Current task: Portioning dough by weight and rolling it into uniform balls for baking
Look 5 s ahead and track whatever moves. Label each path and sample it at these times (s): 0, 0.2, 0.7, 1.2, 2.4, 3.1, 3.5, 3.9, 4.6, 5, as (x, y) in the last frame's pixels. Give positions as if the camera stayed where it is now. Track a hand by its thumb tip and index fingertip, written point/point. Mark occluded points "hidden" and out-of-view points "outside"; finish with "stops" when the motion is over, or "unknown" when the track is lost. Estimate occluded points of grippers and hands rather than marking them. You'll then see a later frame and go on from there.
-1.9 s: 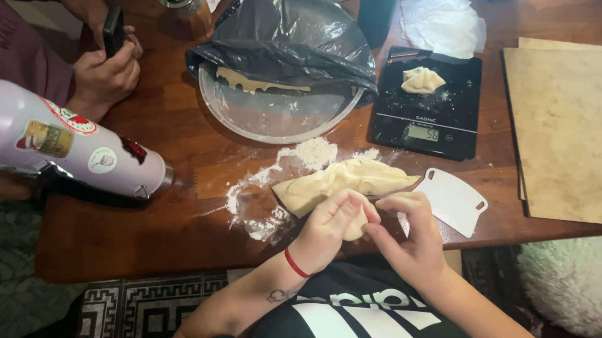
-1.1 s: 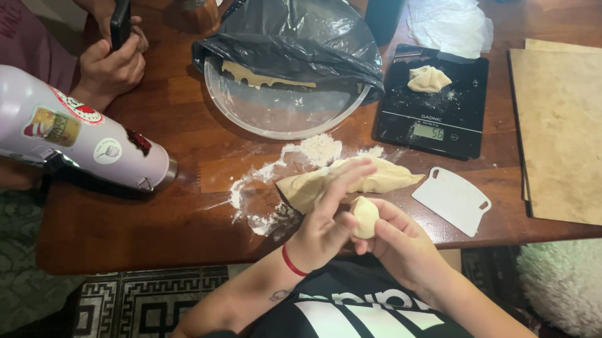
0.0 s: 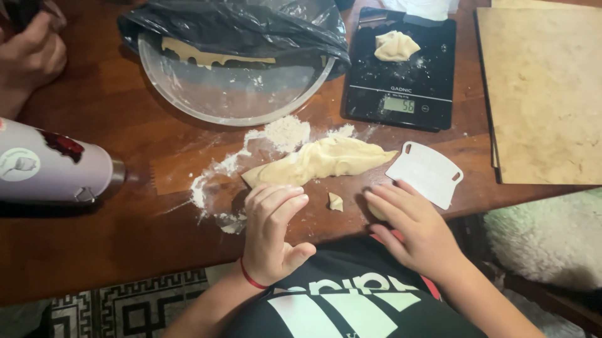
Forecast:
round dough ball: (377, 208) (388, 193) (388, 195) (389, 211) hidden (389, 210) stops
left hand: (309, 251)/(305, 200) (312, 250)/(307, 202) (312, 245)/(308, 203) (313, 244)/(310, 204) (317, 243)/(317, 205) (317, 242)/(318, 208) (333, 221)/(330, 200) (393, 96)/(398, 75) (401, 55)/(396, 47) (399, 54)/(392, 51)
right hand: (374, 224)/(371, 194) (384, 199)/(384, 174) (383, 203)/(381, 177) (406, 230)/(401, 203) (359, 238)/(352, 214) (398, 223)/(400, 202) (436, 181)/(433, 161) (427, 71)/(431, 48) (407, 58)/(413, 47) (445, 36)/(450, 29)

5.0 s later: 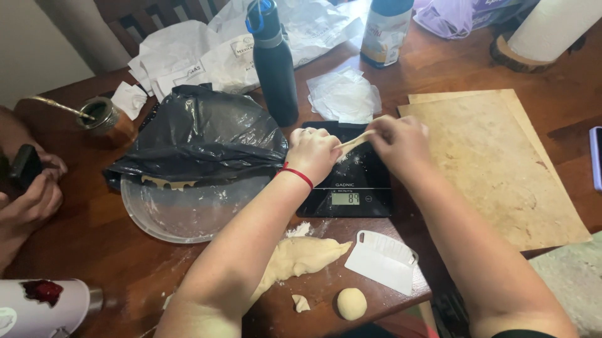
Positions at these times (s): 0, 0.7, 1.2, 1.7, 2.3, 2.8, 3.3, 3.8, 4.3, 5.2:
irregular dough lump: hidden hidden hidden hidden hidden hidden hidden hidden (213, 310) (202, 287)
white plastic dough scraper: (381, 261) (381, 261) (381, 261) (381, 261) (375, 260) (379, 252) (233, 301) (225, 284) (247, 303) (353, 276)
left hand: (341, 150)/(336, 148) (359, 172)/(358, 160) (323, 227)/(328, 213) (239, 300)/(247, 290) (294, 303)/(296, 305) (279, 323)/(284, 317) outside (233, 322)/(191, 297) (211, 316)/(207, 307) (184, 292)/(195, 277)
right hand: (369, 136)/(371, 131) (369, 183)/(364, 166) (391, 231)/(393, 204) (400, 256)/(399, 251) (367, 282)/(384, 241) (380, 266)/(392, 246) (247, 308)/(228, 273) (237, 291)/(220, 259) (256, 309)/(238, 273) unknown

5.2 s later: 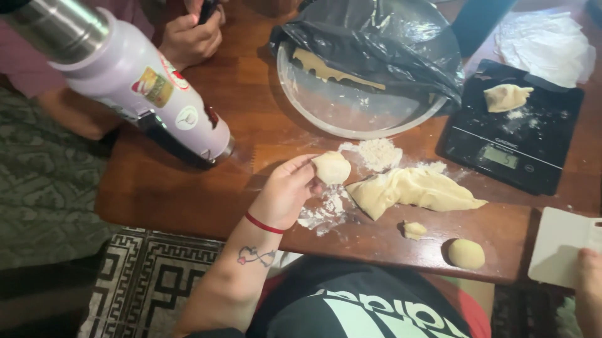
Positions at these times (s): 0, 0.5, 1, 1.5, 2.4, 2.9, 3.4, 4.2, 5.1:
folded dough portion: (507, 98) (507, 98) (504, 98) (542, 88) (426, 216) (397, 211) (393, 202) (380, 205) (390, 207)
irregular dough lump: (331, 168) (354, 177) (443, 147) (516, 114) (524, 112) stops
white plastic dough scraper: (483, 227) (551, 242) (559, 246) stops
left hand: (317, 164)/(326, 157) (344, 171)/(348, 161) (445, 137)/(443, 123) (521, 108)/(519, 94) (428, 220)/(435, 208) (389, 201)/(390, 188) (390, 201)/(403, 190) (381, 201)/(395, 192) (377, 204)/(387, 195)

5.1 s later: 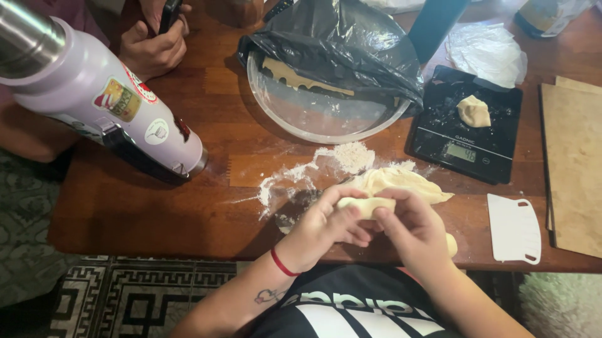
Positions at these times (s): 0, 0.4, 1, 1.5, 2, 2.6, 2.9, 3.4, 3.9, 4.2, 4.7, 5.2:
folded dough portion: (366, 207) (361, 202) (354, 207) (368, 209) (359, 207) (358, 214) (353, 222) (354, 227) (358, 228) (366, 229) (396, 224) (430, 242)
left hand: (354, 206)/(362, 196) (365, 221)/(361, 186) (365, 213)/(371, 200) (357, 213)/(366, 197) (367, 224)/(362, 189) (357, 214)/(372, 202) (356, 204)/(369, 209) (357, 206)/(369, 217) (361, 205)/(377, 215) (369, 207)/(382, 224) (410, 222)/(423, 184) (449, 229)/(469, 227)
right hand: (379, 214)/(380, 200) (366, 225)/(372, 211) (361, 228)/(369, 207) (381, 216)/(381, 205) (370, 226)/(372, 213) (365, 228)/(368, 215) (359, 243)/(368, 218) (365, 239)/(376, 221) (368, 241)/(375, 221) (378, 238)/(393, 213) (405, 238)/(395, 211) (436, 239)/(394, 232)

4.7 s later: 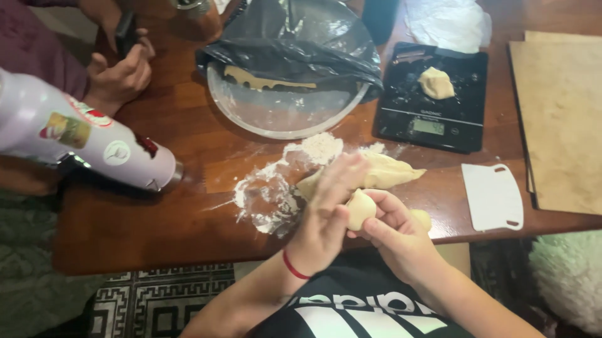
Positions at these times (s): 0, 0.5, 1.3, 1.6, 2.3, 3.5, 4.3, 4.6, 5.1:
round dough ball: (420, 221) (420, 221) (413, 227) (407, 225) (396, 221) (389, 217) stops
folded dough portion: (359, 210) (389, 224) (464, 215) (461, 213) (454, 206) hidden (449, 210) (451, 214) (432, 197)
left hand: (347, 208)/(366, 168) (396, 209)/(419, 204) (414, 241)/(425, 207) (402, 230)/(414, 212) (405, 253)/(405, 218) (356, 241)/(353, 218) stops
right hand: (368, 223)/(358, 198) (399, 220)/(362, 218) (456, 232)/(471, 200) (421, 219)/(417, 190) (450, 211)/(452, 184) (411, 217)/(410, 188) (440, 221)/(446, 197) (463, 235)/(472, 205) (419, 208)/(432, 175)

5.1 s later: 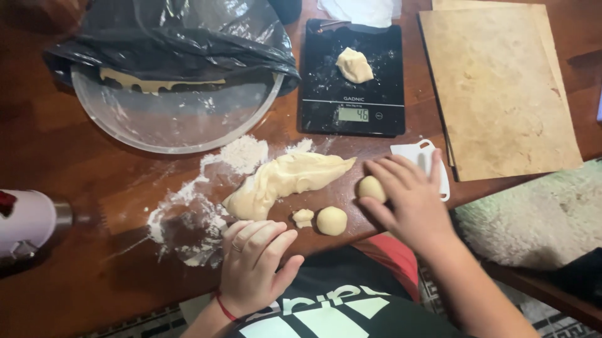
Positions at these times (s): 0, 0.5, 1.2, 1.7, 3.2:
folded dough portion: (372, 190) (382, 200) (385, 199) (383, 192) (382, 193)
small dough scrap: (303, 218) (303, 218) (303, 218) (303, 218) (291, 240)
left hand: (300, 257)/(293, 235) (301, 259)/(296, 237) (302, 259)/(297, 238) (302, 257)/(296, 237) (286, 249)/(281, 239)
right hand: (361, 203)/(368, 166) (386, 223)/(387, 189) (396, 220)/(394, 185) (387, 208)/(389, 174) (291, 238)/(289, 234)

